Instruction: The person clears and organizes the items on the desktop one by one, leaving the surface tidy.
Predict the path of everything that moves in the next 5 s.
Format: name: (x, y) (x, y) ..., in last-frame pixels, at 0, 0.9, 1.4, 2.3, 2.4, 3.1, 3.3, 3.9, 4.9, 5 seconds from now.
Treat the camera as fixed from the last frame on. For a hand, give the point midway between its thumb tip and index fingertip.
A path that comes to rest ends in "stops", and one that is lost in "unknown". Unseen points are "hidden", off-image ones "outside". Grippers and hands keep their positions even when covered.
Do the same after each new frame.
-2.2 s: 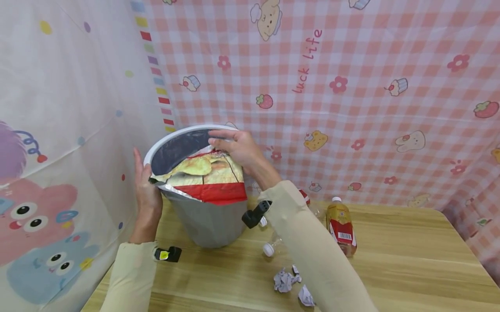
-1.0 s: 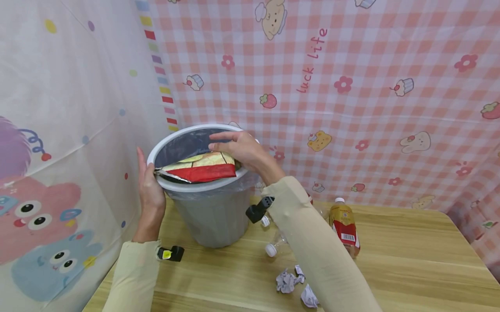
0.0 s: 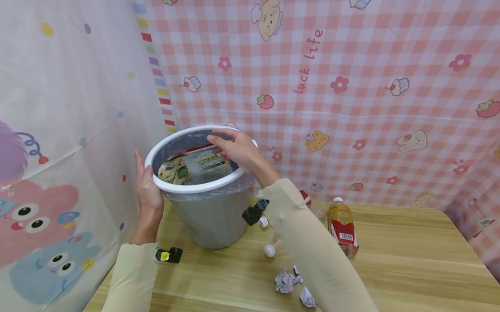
right hand: (210, 135) (216, 129) (216, 128) (227, 130) (229, 130) (260, 135) (268, 137) (294, 146) (332, 178) (332, 180)

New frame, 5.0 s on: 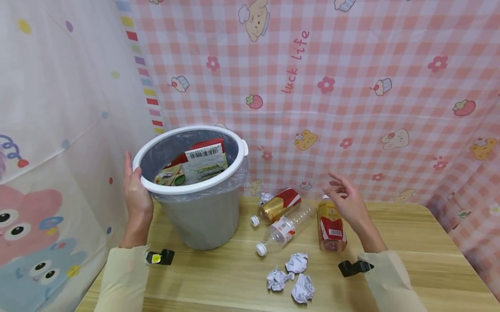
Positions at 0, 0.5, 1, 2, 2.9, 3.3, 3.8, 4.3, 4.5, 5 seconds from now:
right hand: (321, 178) (328, 192) (325, 200) (322, 207) (322, 207) (322, 207) (323, 208) (324, 208) (325, 207) (326, 204)

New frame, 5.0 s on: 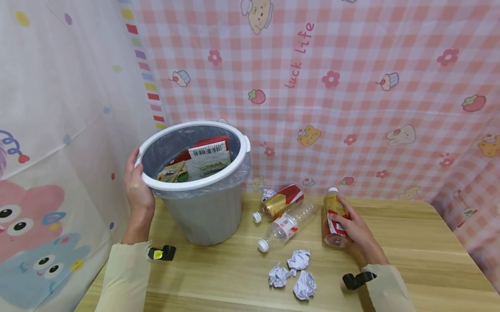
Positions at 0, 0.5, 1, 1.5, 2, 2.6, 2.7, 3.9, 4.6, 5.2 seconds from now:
bottle with gold and red label: (335, 218) (335, 213) (333, 206) (328, 198) (320, 190) (316, 184) (315, 182) (296, 165) (275, 154) (249, 147)
right hand: (329, 201) (330, 197) (328, 190) (323, 184) (314, 178) (308, 171) (308, 170) (290, 153) (270, 143) (244, 135)

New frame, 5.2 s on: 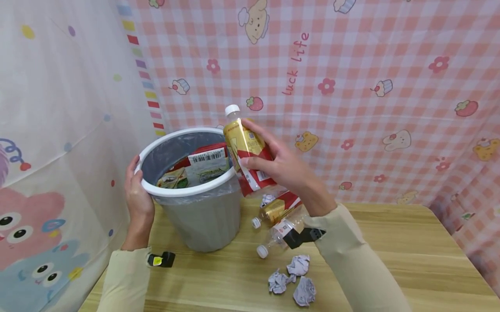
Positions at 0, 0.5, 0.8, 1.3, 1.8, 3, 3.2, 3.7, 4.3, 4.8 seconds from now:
bottle with gold and red label: (247, 153) (224, 152) (214, 149) (208, 140) (205, 141) (192, 170) (192, 171) (196, 170) stops
right hand: (242, 141) (216, 139) (208, 134) (203, 124) (200, 129) (186, 152) (187, 150) (189, 147) (191, 144) (191, 138)

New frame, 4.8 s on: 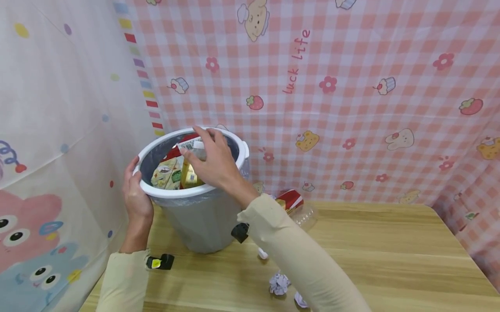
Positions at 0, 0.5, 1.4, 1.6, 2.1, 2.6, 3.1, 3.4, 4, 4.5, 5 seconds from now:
right hand: (190, 138) (192, 139) (232, 143) (249, 144) (282, 150) (295, 164) (309, 188) (309, 206) (308, 233) (302, 244) (300, 250)

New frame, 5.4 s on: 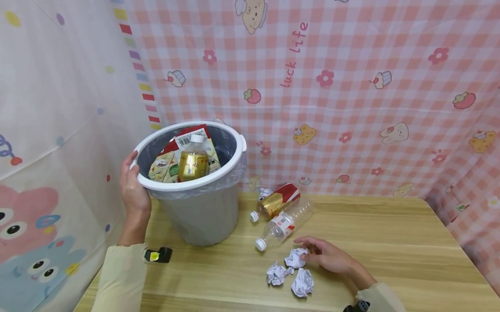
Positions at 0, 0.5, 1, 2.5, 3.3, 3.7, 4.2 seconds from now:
crumpled white paper ball: (297, 258) (297, 258) (298, 258) (302, 239) (306, 211) (302, 198) (294, 186)
right hand: (295, 245) (295, 245) (296, 243) (299, 226) (303, 201) (300, 189) (294, 176)

